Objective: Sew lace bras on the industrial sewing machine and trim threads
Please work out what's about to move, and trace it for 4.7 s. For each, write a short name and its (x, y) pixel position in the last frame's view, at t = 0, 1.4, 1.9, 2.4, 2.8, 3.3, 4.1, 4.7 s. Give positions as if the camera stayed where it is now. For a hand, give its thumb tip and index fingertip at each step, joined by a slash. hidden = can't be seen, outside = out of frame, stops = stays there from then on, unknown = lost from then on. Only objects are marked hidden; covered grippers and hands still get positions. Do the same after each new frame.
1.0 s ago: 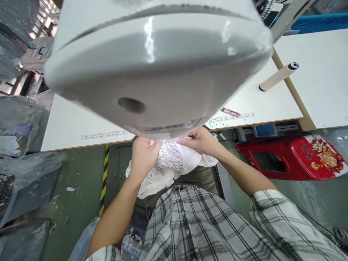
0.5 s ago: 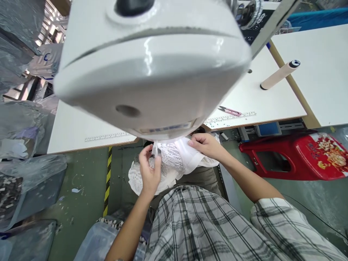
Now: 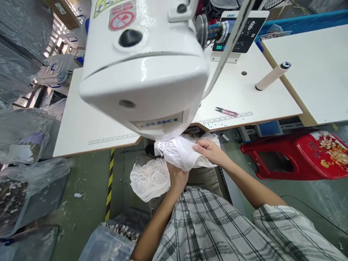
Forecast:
white lace bra: (179, 152) (209, 147) stops
white lace bra: (150, 179) hidden hidden (210, 182) (181, 160) (179, 157) (182, 155) (197, 186)

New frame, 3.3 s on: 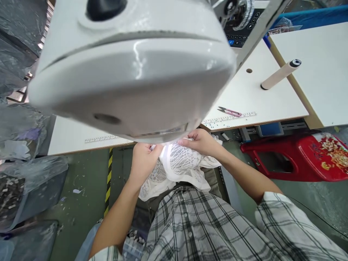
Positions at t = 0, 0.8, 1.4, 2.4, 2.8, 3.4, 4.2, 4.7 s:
white lace bra: (179, 161) (182, 158) (198, 195) (176, 155) (178, 153) (180, 150) (181, 173) (176, 159)
left hand: (163, 143)/(155, 154) (158, 145)/(155, 150) (221, 212)/(207, 187) (162, 142)/(154, 145) (159, 143)/(151, 149) (159, 140)/(146, 149) (176, 159)/(173, 165) unknown
right hand: (175, 142)/(183, 147) (198, 164)/(197, 170) (208, 208)/(207, 215) (176, 142)/(178, 140) (182, 141)/(180, 128) (194, 144)/(191, 142) (180, 160)/(184, 165) (172, 144)/(186, 147)

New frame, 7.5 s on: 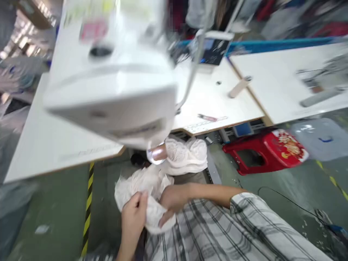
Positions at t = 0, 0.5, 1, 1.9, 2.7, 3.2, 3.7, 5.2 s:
white lace bra: (154, 207) (226, 184) (208, 180) (157, 156) (170, 157) (186, 190) (158, 156) (163, 150)
right hand: (162, 229)/(160, 218) (197, 206)/(199, 198) (171, 179)/(172, 173) (166, 150)/(163, 145) (185, 165)/(181, 170) (192, 198)/(192, 205) (163, 151)/(172, 153) (180, 147)/(177, 144)

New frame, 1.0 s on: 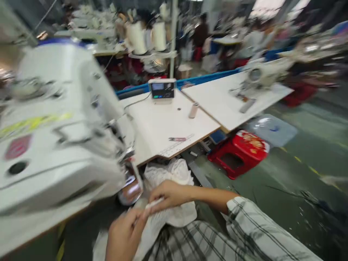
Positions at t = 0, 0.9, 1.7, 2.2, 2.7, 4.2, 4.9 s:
white lace bra: (160, 214) (119, 206) (135, 199) (148, 232) (123, 204) (137, 191) (140, 225)
left hand: (147, 210)/(140, 233) (118, 195)/(106, 215) (113, 195)/(111, 201) (178, 232)/(167, 215) (121, 193)/(105, 213) (113, 193)/(109, 200) (151, 213)/(146, 207)
right hand: (148, 219)/(149, 211) (136, 189)/(137, 181) (161, 197)/(160, 203) (166, 235)/(170, 243) (133, 191)/(145, 188) (156, 177)/(154, 175) (140, 220)/(146, 226)

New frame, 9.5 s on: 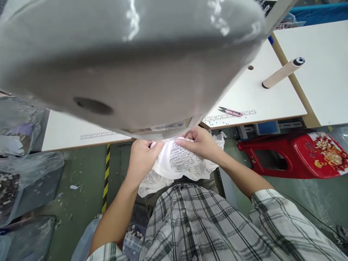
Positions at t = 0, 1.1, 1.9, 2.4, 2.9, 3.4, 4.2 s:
white lace bra: (182, 159) (172, 157) (186, 159) (189, 178) (177, 155) (178, 152) (181, 148)
left hand: (163, 142)/(158, 153) (156, 141)/(153, 148) (152, 145)/(150, 142) (187, 171)/(178, 177) (161, 139)/(154, 148) (158, 139)/(152, 144) (156, 137)/(156, 141)
right hand: (176, 145)/(182, 141) (182, 169)/(174, 160) (204, 165)/(210, 172) (190, 173)/(186, 172) (176, 142)/(181, 142) (178, 139)/(183, 139) (191, 144)/(185, 140)

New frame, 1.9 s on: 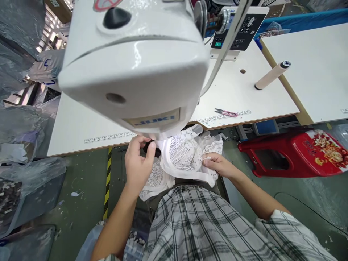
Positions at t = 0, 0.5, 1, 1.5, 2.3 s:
white lace bra: (184, 154) (188, 172) (177, 153) (178, 152) (179, 149)
left hand: (153, 144)/(151, 142) (186, 168)/(178, 174) (161, 139)/(154, 148) (158, 139)/(152, 144) (156, 137)/(156, 141)
right hand: (202, 162)/(208, 169) (188, 169)/(185, 169) (175, 141)/(180, 141) (177, 139)/(181, 138) (190, 144)/(184, 141)

